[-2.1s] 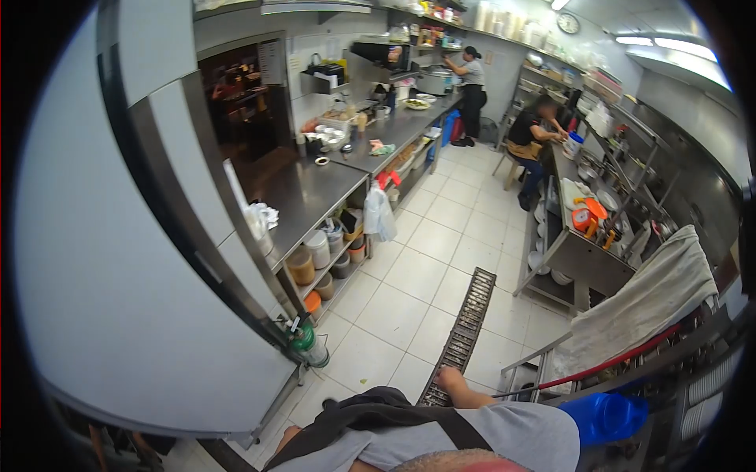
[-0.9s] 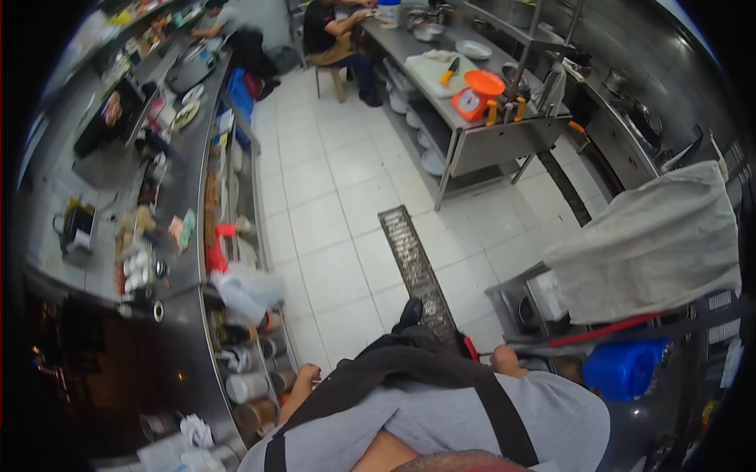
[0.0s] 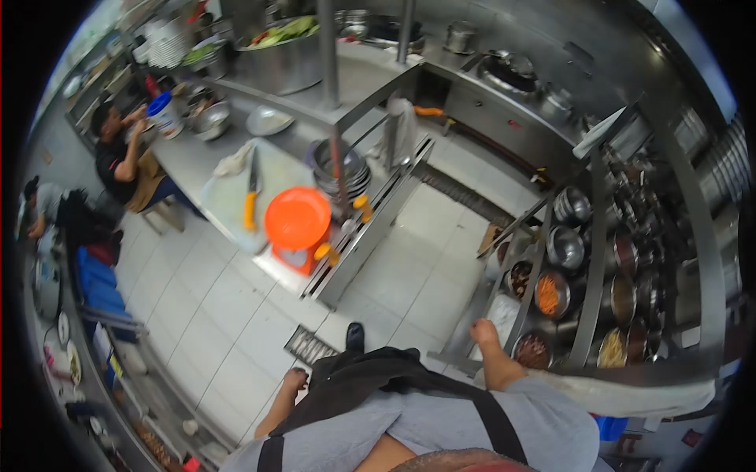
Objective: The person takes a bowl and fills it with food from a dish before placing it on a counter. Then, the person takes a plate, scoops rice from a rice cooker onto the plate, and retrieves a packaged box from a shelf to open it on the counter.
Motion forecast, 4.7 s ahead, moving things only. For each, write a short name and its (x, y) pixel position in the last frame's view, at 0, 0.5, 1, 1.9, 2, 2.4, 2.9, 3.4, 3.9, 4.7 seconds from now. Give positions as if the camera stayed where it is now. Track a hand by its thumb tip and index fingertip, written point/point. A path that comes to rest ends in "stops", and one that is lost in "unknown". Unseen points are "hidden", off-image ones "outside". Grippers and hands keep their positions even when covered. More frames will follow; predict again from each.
left hand: (310, 371)/(308, 365) (435, 210)/(435, 209) (454, 157)/(451, 159) (537, 92)/(535, 93) (539, 87)/(538, 87) (566, 66)/(563, 61) (574, 75)/(574, 75) (571, 72)/(573, 72) (570, 68)/(570, 69) (497, 140)/(488, 152)
right hand: (469, 325)/(471, 323) (473, 285)/(472, 287) (519, 167)/(519, 169) (549, 174)/(550, 178) (557, 175)/(557, 179) (568, 146)/(567, 150) (567, 152)/(565, 156) (562, 153)/(562, 157) (554, 158)/(553, 162) (536, 136)/(535, 139)

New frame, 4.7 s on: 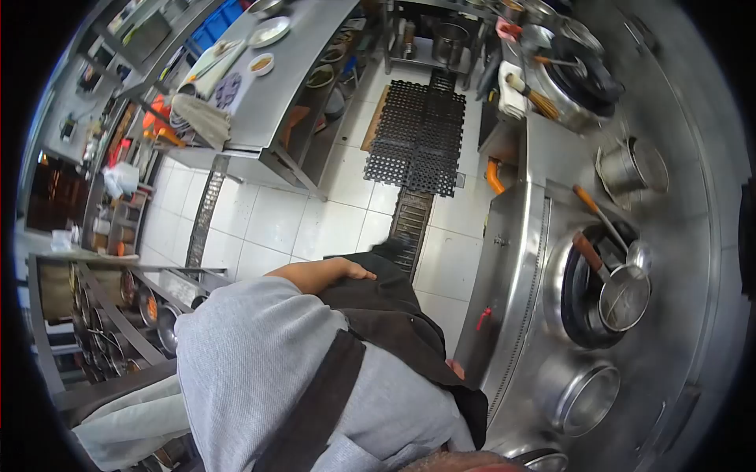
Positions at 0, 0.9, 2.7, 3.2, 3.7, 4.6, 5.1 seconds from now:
left hand: (378, 274)/(368, 267) (201, 202)/(200, 203) (131, 225)/(133, 226) (129, 158)/(129, 160) (173, 49)/(175, 48) (203, 30)/(203, 31) (229, 0)/(229, 1)
right hand: (444, 360)/(445, 360) (260, 134)/(266, 136) (144, 120)/(148, 118) (170, 76)/(174, 75) (212, 94)/(213, 96) outside outside

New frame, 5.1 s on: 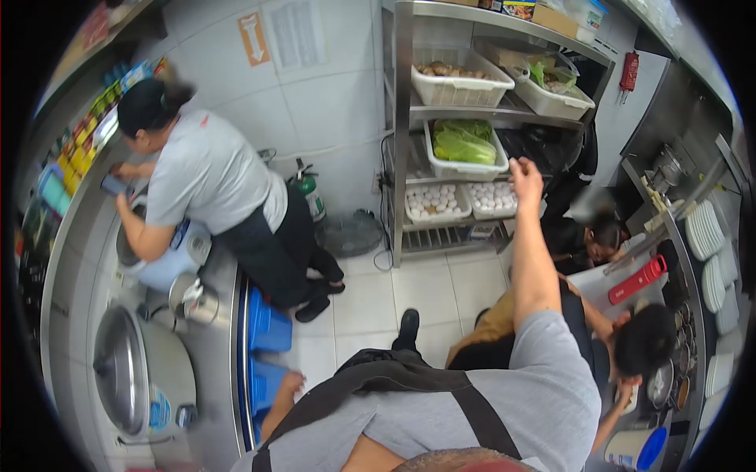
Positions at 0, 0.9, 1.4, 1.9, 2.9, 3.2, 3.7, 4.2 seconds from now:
cardboard box with cartoon label: (558, 19) (536, 57) (477, 100) (408, 218) (426, 295) (431, 458) outside hidden
clear plastic bag: hidden (556, 68) (436, 175) (402, 252) (401, 318) (413, 441) outside hidden
left hand: (305, 378)/(303, 379) (430, 136)/(436, 138) (433, 131)/(449, 140) (423, 242)/(415, 255) (413, 282)/(416, 281) (429, 405)/(424, 406) outside unknown
right hand: (512, 160)/(520, 158) (495, 40)/(491, 38) (385, 162)/(390, 160) (373, 231)/(372, 234) (427, 367)/(435, 366) outside outside outside

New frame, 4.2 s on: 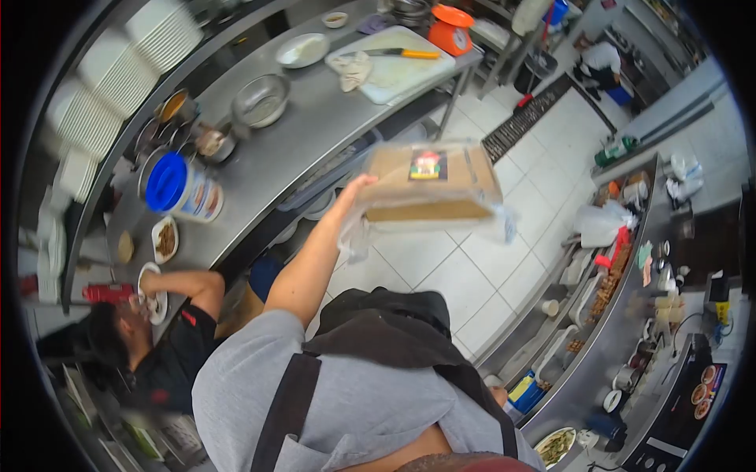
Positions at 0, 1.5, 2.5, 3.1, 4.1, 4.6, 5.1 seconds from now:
cardboard box with cartoon label: (428, 182) (494, 3) outside outside (251, 38) (232, 60) (231, 61)
clear plastic bag: (425, 205) (506, 14) outside outside (256, 50) (235, 47) (238, 57)
left hand: (373, 177)/(383, 182) (487, 1)/(472, 3) outside outside (268, 52)/(266, 55) (213, 59)/(208, 64) (201, 76)/(201, 82)
right hand: (488, 382)/(487, 385) (548, 84)/(548, 88) outside outside (242, 29)/(235, 38) (214, 63)/(209, 74) (215, 68)/(208, 78)

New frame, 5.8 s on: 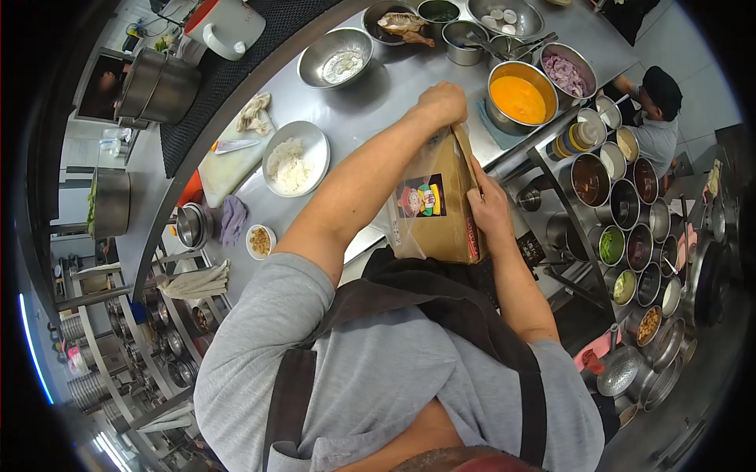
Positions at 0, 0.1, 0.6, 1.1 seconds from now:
clear plastic bag: (413, 171) (412, 170) (407, 164) (378, 171)
left hand: (454, 111)/(452, 105) (449, 108)/(446, 103) (439, 106)/(438, 101) (396, 99)/(403, 96)

